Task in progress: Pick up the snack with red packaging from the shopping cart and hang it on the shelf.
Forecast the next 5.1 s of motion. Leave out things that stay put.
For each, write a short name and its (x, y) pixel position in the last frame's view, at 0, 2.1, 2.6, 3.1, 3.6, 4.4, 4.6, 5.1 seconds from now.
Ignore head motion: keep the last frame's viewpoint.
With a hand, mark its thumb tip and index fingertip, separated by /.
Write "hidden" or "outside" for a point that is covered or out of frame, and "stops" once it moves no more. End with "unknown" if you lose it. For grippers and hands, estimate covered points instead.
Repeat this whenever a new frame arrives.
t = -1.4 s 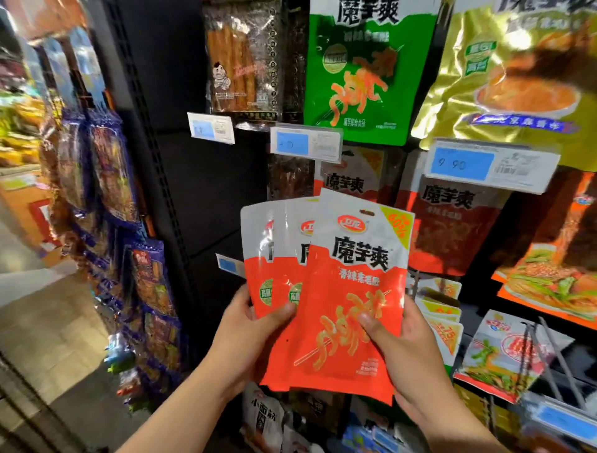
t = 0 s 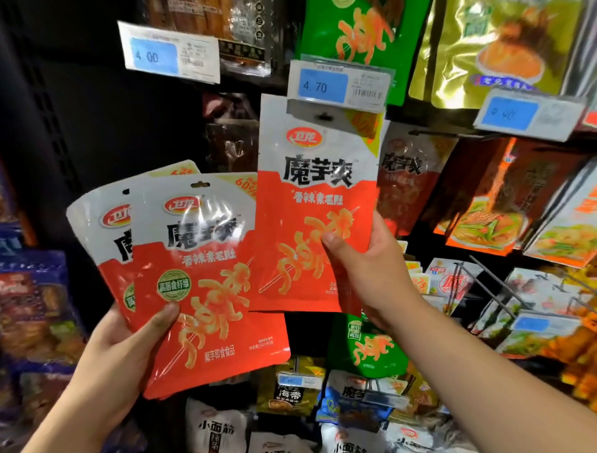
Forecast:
small red and white konjac snack pouch: (315, 207) (343, 157) stops
small red and white konjac snack pouch: (210, 280) (387, 312) (541, 318) (515, 240) (508, 237) (454, 217) (425, 199) (484, 182)
small red and white konjac snack pouch: (117, 262) (261, 272) (380, 288) (372, 276) (372, 272) (364, 270) (361, 268) (409, 266)
left hand: (167, 308)/(165, 286) (336, 342)/(297, 295) (388, 303)/(378, 285) (369, 280)/(364, 268) (372, 278)/(362, 266) (362, 274)/(355, 264) (359, 276)/(349, 262) (404, 277)/(400, 262)
right hand: (325, 232)/(338, 205) (387, 354)/(394, 310) (538, 340)/(547, 304) (516, 263)/(532, 236) (510, 261)/(522, 236) (459, 227)/(474, 218) (435, 220)/(447, 212) (476, 225)/(463, 243)

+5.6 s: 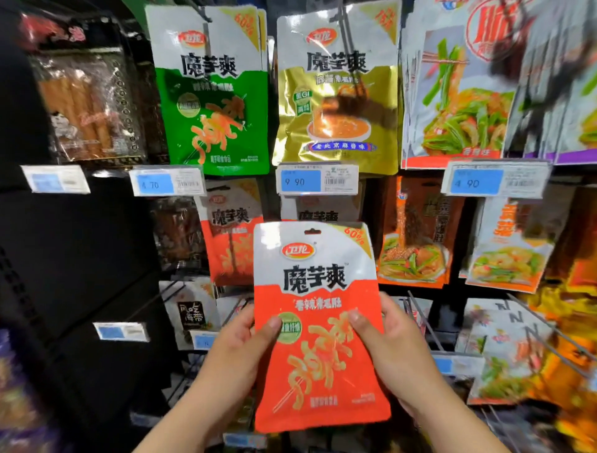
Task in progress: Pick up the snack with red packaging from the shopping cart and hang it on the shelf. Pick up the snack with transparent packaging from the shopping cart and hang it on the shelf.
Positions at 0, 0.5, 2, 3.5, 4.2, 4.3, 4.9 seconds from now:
small red and white konjac snack pouch: (318, 325) (296, 278) (328, 237) hidden hidden hidden hidden
left hand: (280, 321)/(285, 311) (264, 269)/(272, 263) (298, 248)/(279, 241) unknown
right hand: (346, 307)/(343, 295) (334, 269)/(333, 266) (358, 258)/(372, 238) outside outside outside outside

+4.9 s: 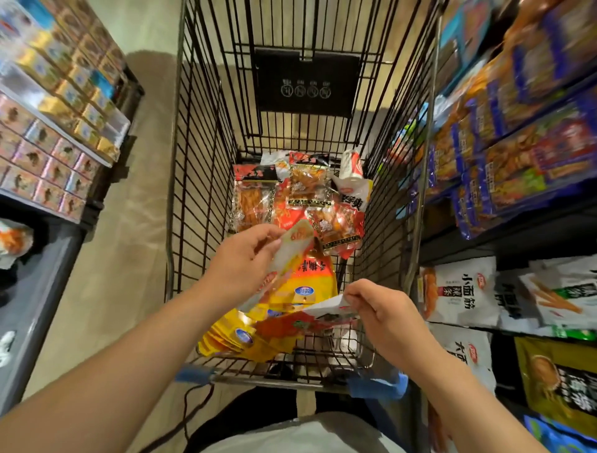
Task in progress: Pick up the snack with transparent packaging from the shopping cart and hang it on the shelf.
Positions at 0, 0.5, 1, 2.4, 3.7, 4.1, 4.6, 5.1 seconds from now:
small red and white konjac snack pouch: (282, 264) (248, 239) outside hidden hidden hidden hidden hidden
large red and white konjac snack pouch with 75 corner: (312, 318) (332, 249) (420, 195) hidden hidden hidden hidden hidden
left hand: (280, 240)/(296, 242) (316, 191)/(338, 199) (291, 165)/(266, 19) unknown
right hand: (353, 296)/(345, 298) (356, 207)/(350, 204) (523, 35)/(545, 2) unknown

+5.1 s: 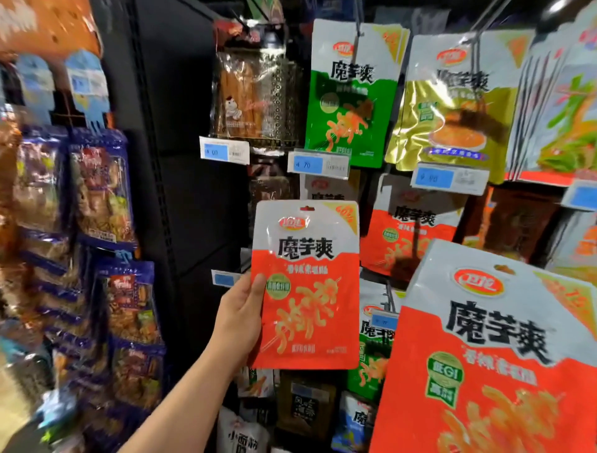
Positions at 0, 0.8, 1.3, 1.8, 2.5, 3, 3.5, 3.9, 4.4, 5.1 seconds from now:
large red and white konjac snack pouch with 75 corner: hidden hidden hidden hidden (423, 272) (422, 258) (421, 268) (416, 244) (409, 236) (409, 231)

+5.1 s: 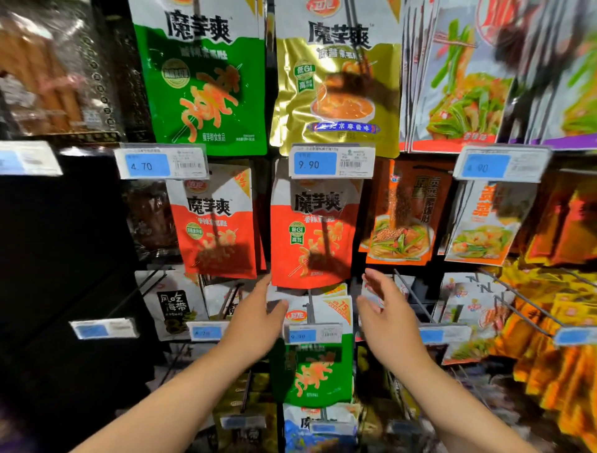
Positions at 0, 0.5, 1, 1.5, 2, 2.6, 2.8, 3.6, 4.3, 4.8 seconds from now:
left hand: (282, 301)/(273, 272) outside unknown
right hand: (360, 297)/(363, 270) outside/(253, 446) outside unknown

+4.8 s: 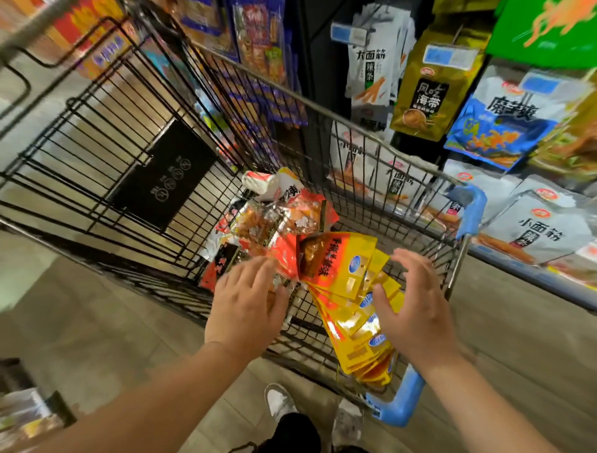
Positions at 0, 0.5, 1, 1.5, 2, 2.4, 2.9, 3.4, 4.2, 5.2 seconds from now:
red and white konjac snack pouch with yellow 50% corner: (288, 188) (288, 188) (288, 188) (318, 196) (299, 158) (298, 173) (374, 237) (417, 296) (437, 301) outside
red and white konjac snack pouch: (284, 254) (284, 254) (284, 254) (284, 254) (284, 254) (284, 254) (284, 254) (327, 304) (326, 257) (355, 71)
left hand: (283, 287)/(273, 264) (321, 303)/(312, 273) (284, 217)/(280, 204) (307, 218)/(308, 219) (316, 195)/(310, 201) (311, 140)/(307, 148) (307, 185)/(311, 187) (321, 289)/(346, 279) (312, 227)/(310, 222) outside
right hand: (381, 287)/(397, 259) (420, 319)/(435, 290) (330, 274)/(347, 252) (345, 283)/(362, 263) (345, 263)/(394, 246) (332, 243)/(363, 227) (385, 269)/(393, 272) (413, 318)/(445, 319) (434, 337)/(457, 337) outside

